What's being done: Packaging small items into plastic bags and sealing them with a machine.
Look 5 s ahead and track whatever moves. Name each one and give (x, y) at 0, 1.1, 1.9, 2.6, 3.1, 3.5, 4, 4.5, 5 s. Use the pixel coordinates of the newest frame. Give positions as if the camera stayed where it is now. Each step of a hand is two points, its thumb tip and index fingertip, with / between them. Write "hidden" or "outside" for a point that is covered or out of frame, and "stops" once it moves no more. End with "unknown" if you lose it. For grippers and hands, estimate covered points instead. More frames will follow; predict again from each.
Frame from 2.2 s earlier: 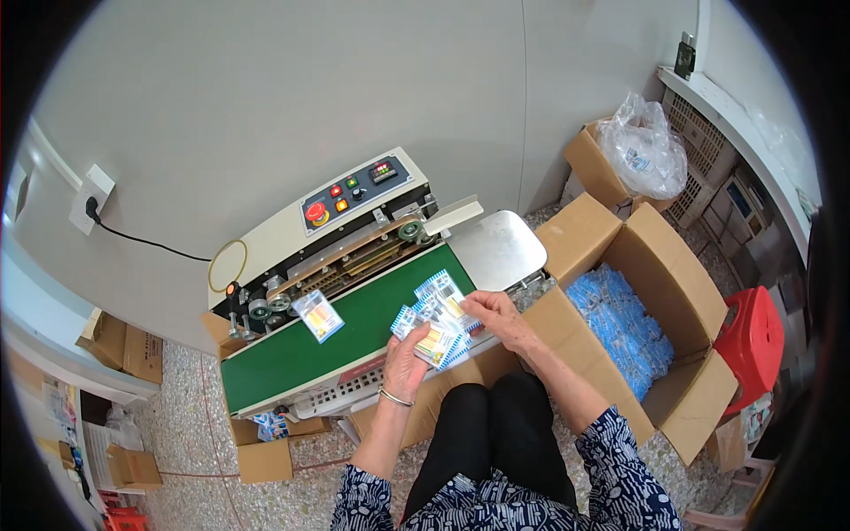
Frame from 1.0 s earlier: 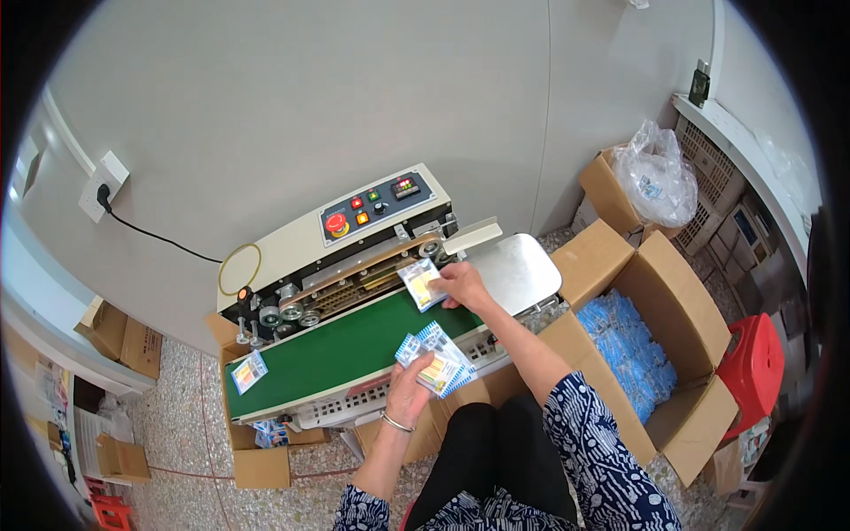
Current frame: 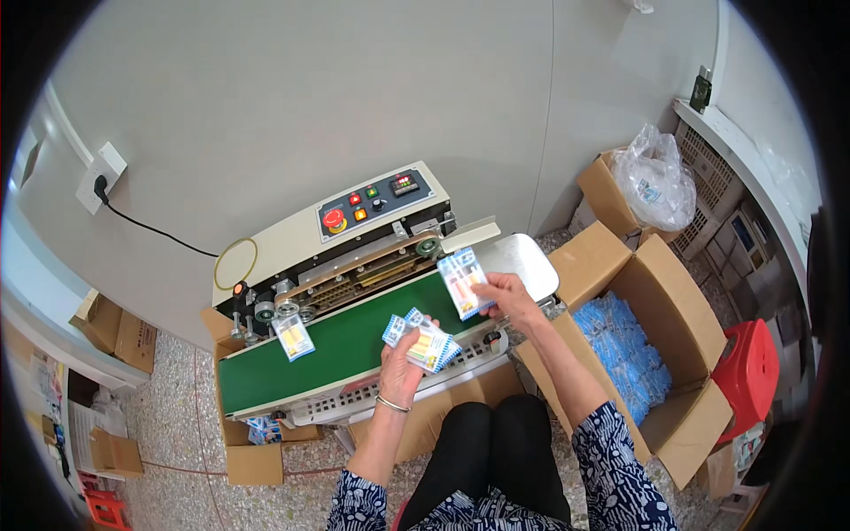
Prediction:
blue-edged packet with orange items: (465, 283) (358, 308) (358, 308) (358, 308) hidden hidden hidden hidden hidden
blue-edged packet with yellow items: hidden (442, 324) (461, 267) (289, 353) (289, 353) (289, 353) (289, 353) hidden hidden
small stack of blue-edged packets: (421, 342) (430, 337) (413, 351) (424, 348) (465, 273) (452, 259) (402, 291) (418, 345) (418, 345)
left hand: (418, 332)/(416, 318) (428, 325)/(429, 308) (414, 343)/(414, 329) (422, 337)/(426, 327) (438, 333)/(439, 318) (497, 432)/(498, 417) (485, 432)/(490, 420) (485, 424)/(492, 413) (474, 429)/(480, 405)
right hand: (473, 286)/(470, 293) (459, 320)/(452, 330) (475, 270)/(472, 277) (442, 274)/(453, 276) (474, 276)/(469, 279) (460, 261)/(461, 267) (397, 285)/(411, 278) (653, 342)/(657, 340) (602, 381)/(608, 369)

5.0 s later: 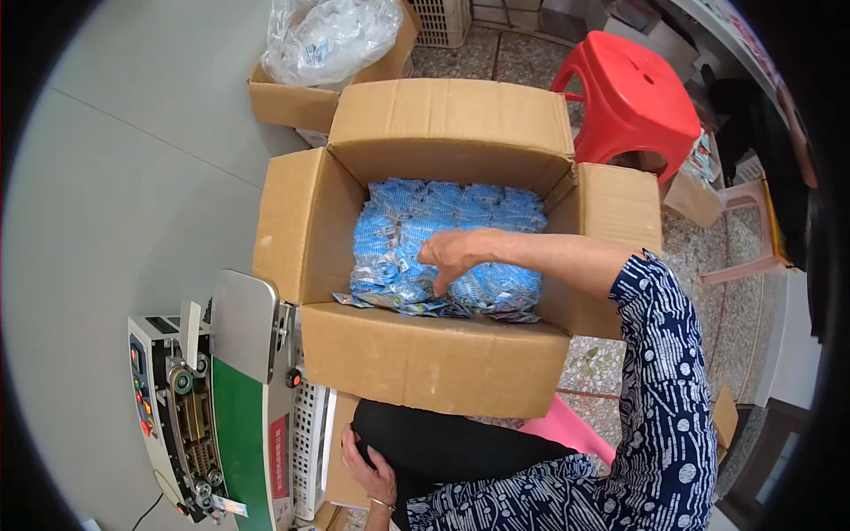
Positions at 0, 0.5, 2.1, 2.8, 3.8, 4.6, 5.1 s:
small stack of blue-edged packets: hidden hidden (307, 337) (323, 376) (316, 391) (359, 504) (362, 519)
blue-edged packet with yellow-green items: hidden hidden hidden hidden (305, 352) (355, 493) (373, 517)
left hand: (370, 449)/(350, 431) (371, 452)/(351, 431) (310, 347)/(298, 326) (318, 385)/(305, 368) (312, 400)/(300, 373) (346, 503)/(340, 487) (356, 514)/(341, 499)
right hand: (438, 292)/(438, 267) (409, 320)/(400, 276) (347, 270)/(355, 267) (408, 307)/(410, 292) (322, 377)/(325, 363) (369, 483)/(367, 475) (387, 502)/(390, 489)

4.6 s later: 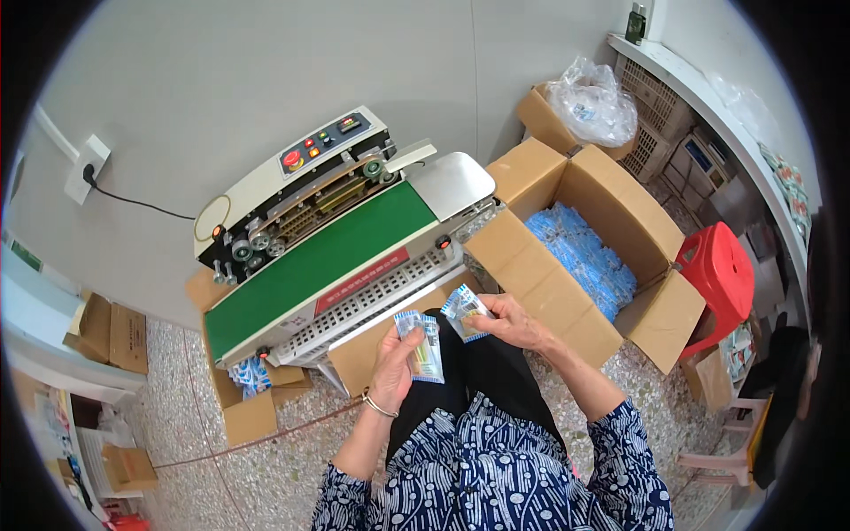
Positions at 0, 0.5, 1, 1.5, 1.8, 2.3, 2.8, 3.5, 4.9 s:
small stack of blue-edged packets: (421, 345) (429, 350) (426, 336) (429, 316) (406, 293) (392, 312) (394, 308) (370, 224) (375, 219)
blue-edged packet with yellow-green items: (466, 312) (467, 334) (470, 332) (461, 307) (446, 268) (405, 178) (391, 191) (315, 228) (315, 228)
blue-edged packet with multicolored items: hidden hidden hidden hidden hidden hidden hidden (378, 191) (293, 205)
left hand: (418, 333)/(422, 321) (438, 335)/(435, 318) (436, 321)/(428, 307) (437, 307)/(424, 286) (416, 289)/(404, 274) (399, 305)/(389, 296) (400, 302)/(390, 292) (372, 219)/(369, 215) (358, 221)/(364, 214)
right hand: (469, 321)/(464, 321) (475, 340)/(479, 336) (478, 340)/(467, 336) (464, 314)/(457, 314) (456, 278)/(451, 280) (410, 185)/(411, 189) (393, 198)/(395, 199) (393, 230)/(392, 240) (389, 218)/(395, 228)

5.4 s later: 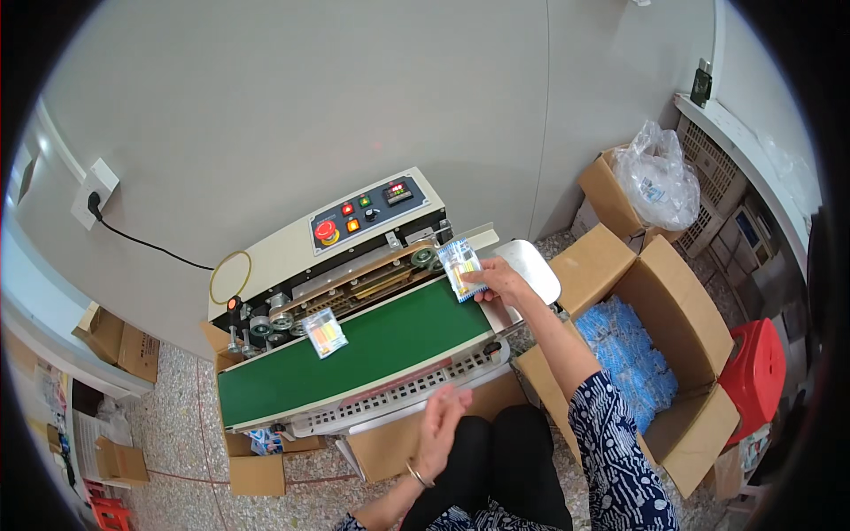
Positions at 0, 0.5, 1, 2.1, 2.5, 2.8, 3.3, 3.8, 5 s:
small stack of blue-edged packets: (462, 269) (418, 288) (375, 326) hidden hidden hidden hidden hidden hidden
bunch of blue-edged packets: hidden hidden hidden hidden (586, 376) (624, 368) (540, 426) (466, 458) (454, 431)
left hand: (456, 404)/(454, 387) (486, 442)/(485, 426) (473, 445)/(473, 424) (497, 447)/(496, 421) (494, 446)/(496, 424) (481, 435)/(480, 416) (539, 465)/(541, 397) (483, 481)/(484, 453) (473, 452)/(469, 418)
right hand: (461, 275)/(462, 278) (410, 292)/(417, 286) (617, 321)/(618, 318) (575, 397)/(574, 381) (598, 382)/(598, 376) (644, 369)/(650, 362) (564, 429)/(561, 412) (476, 452)/(467, 405) (514, 428)/(502, 419)

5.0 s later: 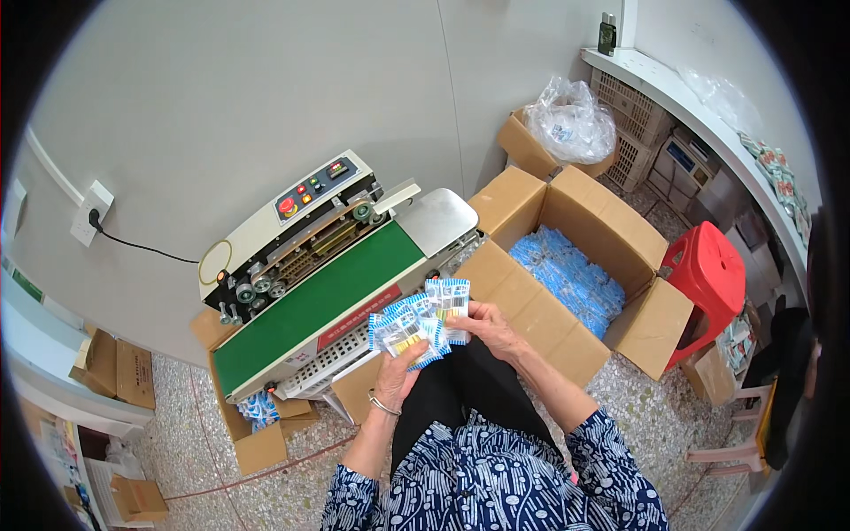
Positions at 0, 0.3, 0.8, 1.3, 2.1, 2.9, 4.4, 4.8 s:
bunch of blue-edged packets: (406, 332) (404, 329) (400, 325) (410, 338) (386, 335) (367, 332) (376, 311) (365, 292)
blue-edged packet with yellow items: (449, 305) (439, 299) (439, 286) (430, 297) (408, 303) (386, 302) (378, 232) (334, 255)
blue-edged packet with yellow items: hidden hidden hidden hidden (448, 283) (392, 221) (256, 314) (256, 314)
right hand: (452, 317)/(443, 316) (444, 312)/(435, 308) (440, 300)/(432, 297) (440, 316)/(435, 316) (452, 293)/(445, 293) (393, 227)/(397, 229) (380, 235)/(385, 242) (381, 250)/(390, 263)

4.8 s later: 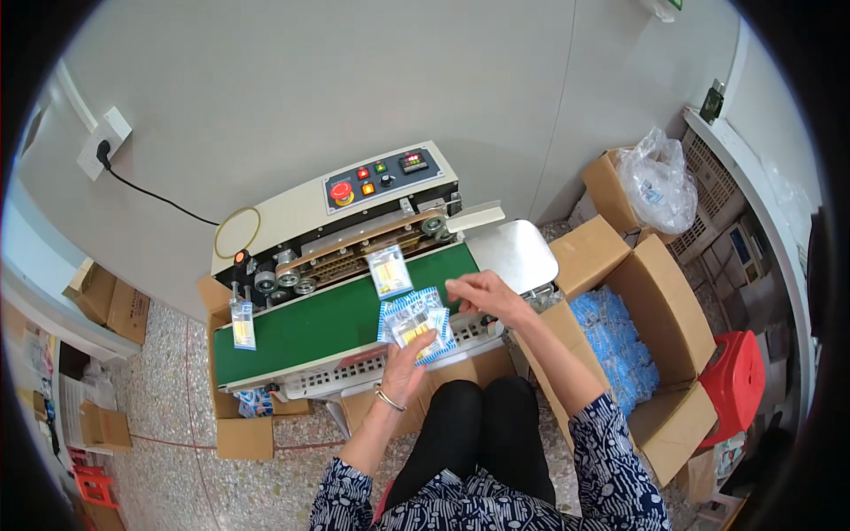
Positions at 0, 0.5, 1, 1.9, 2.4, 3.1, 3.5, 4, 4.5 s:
bunch of blue-edged packets: (416, 325) (425, 323) (429, 321) (432, 315) (414, 319) (407, 354) (408, 326) (418, 341) (430, 340)
blue-edged packet with orange items: hidden (455, 302) (468, 286) (472, 287) (442, 282) (439, 323) (440, 290) (475, 239) (417, 261)
blue-edged packet with yellow-orange items: hidden hidden hidden hidden (478, 286) (442, 253) (386, 270) stops
left hand: (434, 333)/(431, 313) (447, 333)/(442, 311) (448, 328)/(442, 309) (453, 323)/(448, 304) (430, 320)/(426, 303) (422, 357)/(416, 338) (427, 329)/(421, 311) (436, 344)/(433, 325) (447, 345)/(444, 328)
right hand: (450, 283)/(453, 298) (472, 289)/(467, 301) (473, 296)/(464, 293) (472, 303)/(470, 297) (490, 290)/(486, 298) (451, 248)/(450, 258) (452, 296)/(445, 299) (479, 240)/(475, 245) (431, 264)/(436, 267)

